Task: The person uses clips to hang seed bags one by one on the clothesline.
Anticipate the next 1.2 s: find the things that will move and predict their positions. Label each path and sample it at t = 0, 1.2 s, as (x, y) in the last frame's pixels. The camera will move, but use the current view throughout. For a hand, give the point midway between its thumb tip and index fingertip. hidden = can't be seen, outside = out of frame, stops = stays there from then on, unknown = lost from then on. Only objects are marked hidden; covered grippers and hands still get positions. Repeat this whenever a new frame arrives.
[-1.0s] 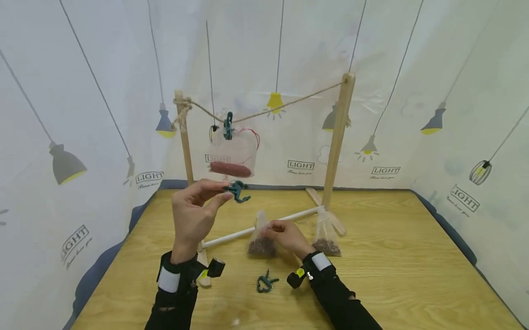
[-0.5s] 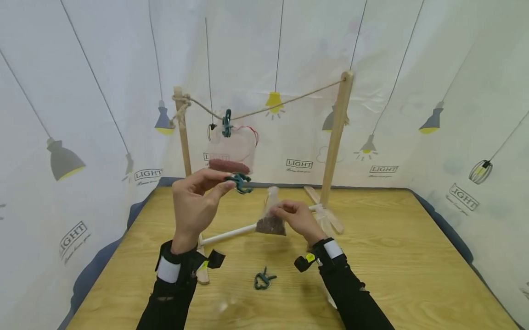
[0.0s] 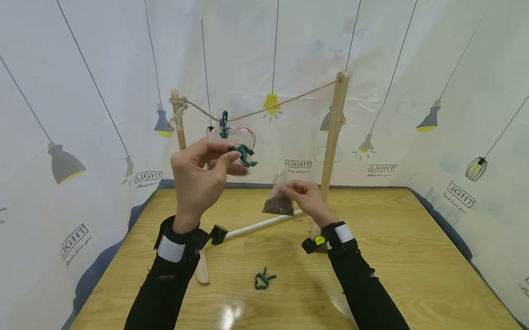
dark green plastic clip: (244, 154) (264, 97)
mesh bag of brown seeds: (279, 198) (279, 157)
left hand: (240, 152) (262, 86)
right hand: (281, 190) (281, 149)

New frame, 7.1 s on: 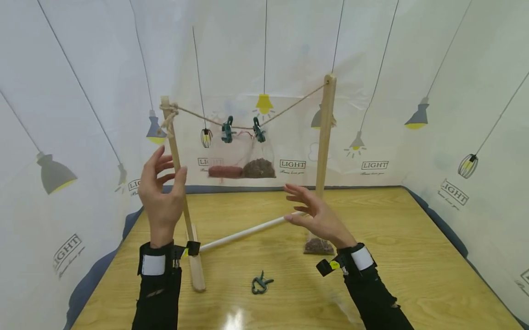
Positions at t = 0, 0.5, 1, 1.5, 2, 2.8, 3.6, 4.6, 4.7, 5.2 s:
dark green plastic clip: (260, 284) (260, 284) (260, 284) (260, 284) (259, 283) (258, 268) (264, 228) (272, 191) stops
left hand: (179, 158) (181, 162) (181, 161) (183, 161) (183, 161) (183, 162) (186, 165) (264, 186) (269, 188) (274, 191)
right hand: (287, 199) (276, 218) (268, 241) (268, 265) (270, 271) (268, 259) (277, 225) (280, 200) stops

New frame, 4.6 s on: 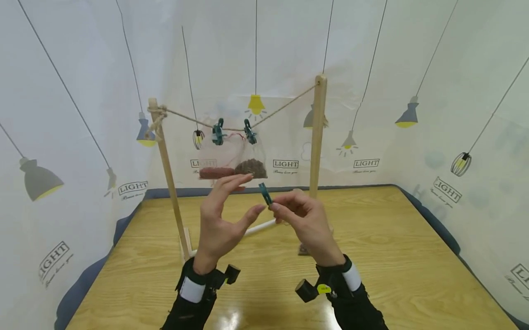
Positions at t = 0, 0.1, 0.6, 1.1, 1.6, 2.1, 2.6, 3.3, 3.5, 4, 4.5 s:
dark green plastic clip: (265, 194) (264, 195) (265, 195) (269, 204) (272, 203) (268, 203) (267, 203) (256, 201) (252, 199) (247, 200) (246, 201)
left hand: (257, 189) (262, 191) (267, 194) (273, 202) (272, 202) (265, 197) (263, 200) (250, 196) (246, 195) (241, 196) (240, 195)
right hand: (274, 203) (272, 203) (273, 203) (280, 200) (280, 199) (275, 198) (272, 199) (289, 188) (295, 186) (313, 195) (312, 219)

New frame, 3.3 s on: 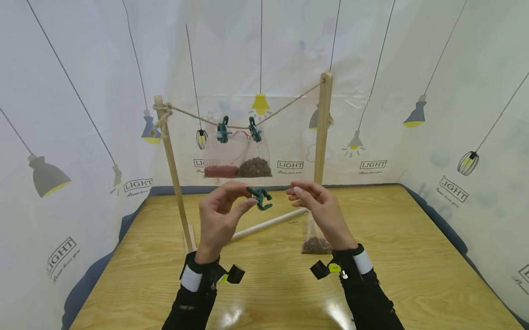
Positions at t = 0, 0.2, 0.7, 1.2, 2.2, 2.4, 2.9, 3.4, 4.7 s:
dark green plastic clip: (260, 198) (257, 196) (252, 197) (252, 198) (250, 199) (249, 198) (251, 180) (273, 140) (285, 104)
mesh bag of brown seeds: (315, 238) (315, 238) (315, 238) (315, 238) (302, 243) (300, 234) (297, 217) (295, 195) (292, 151)
left hand: (255, 193) (251, 193) (246, 193) (245, 193) (244, 194) (243, 192) (245, 176) (267, 138) (282, 93)
right hand: (292, 186) (298, 184) (316, 193) (315, 217) (310, 224) (308, 217) (305, 198) (302, 177) (298, 139)

